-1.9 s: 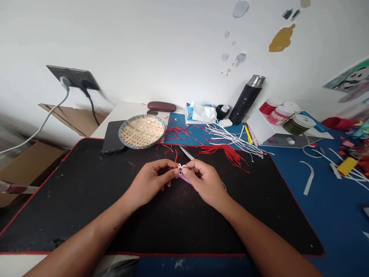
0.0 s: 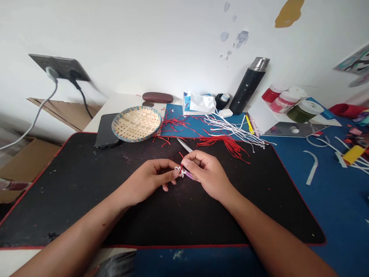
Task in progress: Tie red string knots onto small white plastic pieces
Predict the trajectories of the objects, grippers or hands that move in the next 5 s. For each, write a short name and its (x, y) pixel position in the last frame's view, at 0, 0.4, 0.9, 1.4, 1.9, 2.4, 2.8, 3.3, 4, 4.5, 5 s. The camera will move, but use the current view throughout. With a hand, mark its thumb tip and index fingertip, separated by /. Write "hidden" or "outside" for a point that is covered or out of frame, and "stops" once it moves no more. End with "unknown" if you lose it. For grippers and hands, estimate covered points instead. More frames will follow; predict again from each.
small white flower-shaped piece with red string: (180, 171) (178, 171) (176, 169) (172, 162) (168, 155) (164, 153) (159, 147) (158, 145) (157, 146) (157, 146) (152, 144)
black-handled scissors: (189, 148) (189, 148) (189, 148) (189, 148) (189, 148) (189, 148) (189, 148) (198, 161) (199, 160) (197, 168) (191, 170)
left hand: (183, 172)/(183, 176) (183, 174)/(183, 171) (182, 171)/(181, 171) (178, 163)/(176, 163) (174, 156)/(171, 155) (170, 155)/(168, 155) (162, 148)/(161, 149) (163, 147)/(161, 149) (162, 145)/(161, 148) (162, 146)/(161, 149) (154, 144)/(154, 148)
right hand: (182, 160)/(183, 165) (183, 158)/(185, 164) (182, 161)/(183, 166) (178, 165)/(181, 172) (179, 163)/(182, 169) (185, 156)/(187, 164) (185, 165)/(185, 171) (214, 188)/(206, 177) (213, 184)/(205, 176) (197, 191)/(197, 177) (196, 205)/(191, 179)

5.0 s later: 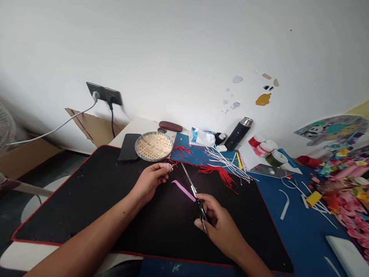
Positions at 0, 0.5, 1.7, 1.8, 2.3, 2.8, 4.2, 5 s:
black-handled scissors: (194, 191) (189, 188) (189, 186) (189, 187) (189, 186) (189, 185) (187, 186) (187, 187)
right hand: (196, 220)/(194, 199) (193, 217)/(188, 196) (194, 211)/(189, 193) (194, 211)/(189, 194) (195, 209)/(189, 194) (195, 206)/(190, 192) (191, 207)/(186, 193) (194, 210)/(186, 195)

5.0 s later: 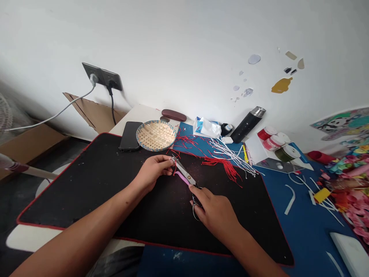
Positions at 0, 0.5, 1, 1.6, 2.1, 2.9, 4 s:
small white flower-shaped piece with red string: (174, 160) (174, 160) (177, 159) (182, 172) (178, 165) (183, 167) (183, 168)
black-handled scissors: (190, 179) (193, 177) (207, 169) stops
left hand: (177, 162)/(175, 162) (178, 160)/(175, 161) (179, 159)/(176, 160) (184, 170)/(185, 164) (182, 164)/(181, 165) (188, 169)/(182, 167) (187, 172)/(184, 169)
right hand: (196, 202)/(189, 187) (197, 200)/(192, 183) (210, 184)/(206, 171) (192, 175)/(188, 166) (180, 166)/(177, 167) (185, 169)/(183, 172) (184, 168)/(183, 170)

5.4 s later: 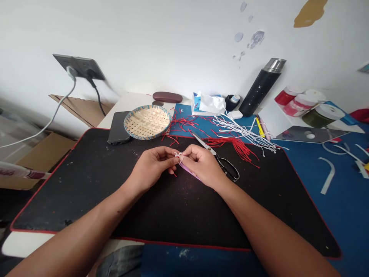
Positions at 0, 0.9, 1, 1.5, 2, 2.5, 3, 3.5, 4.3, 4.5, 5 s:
left hand: (186, 159)/(182, 157) (185, 162)/(181, 152) (186, 162)/(181, 154) (185, 161)/(178, 154) (184, 160)/(177, 153) (181, 155)/(174, 148) (181, 155)/(177, 147) (180, 153)/(177, 149) (181, 155)/(176, 151) (182, 156)/(176, 153) (182, 159)/(178, 152)
right hand: (179, 157)/(183, 161) (185, 147)/(182, 151) (184, 148)/(181, 153) (185, 149)/(182, 154) (184, 149)/(183, 154) (181, 151)/(182, 156) (181, 152)/(183, 156) (183, 151)/(184, 156) (179, 155)/(181, 158) stops

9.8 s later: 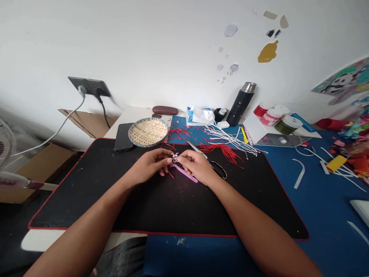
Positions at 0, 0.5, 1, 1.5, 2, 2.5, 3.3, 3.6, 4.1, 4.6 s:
small white flower-shaped piece with red string: (175, 157) (173, 160) (174, 159) (174, 161) (174, 161) (175, 160) (174, 156) (173, 156) (153, 138) (156, 128)
left hand: (175, 160)/(175, 157) (178, 159)/(170, 167) (179, 163)/(175, 163) (177, 164)/(175, 161) (178, 164)/(174, 161) (179, 164)/(175, 161) (176, 157)/(172, 162) (176, 155)/(172, 162) (156, 135)/(151, 145) (160, 130)/(155, 134)

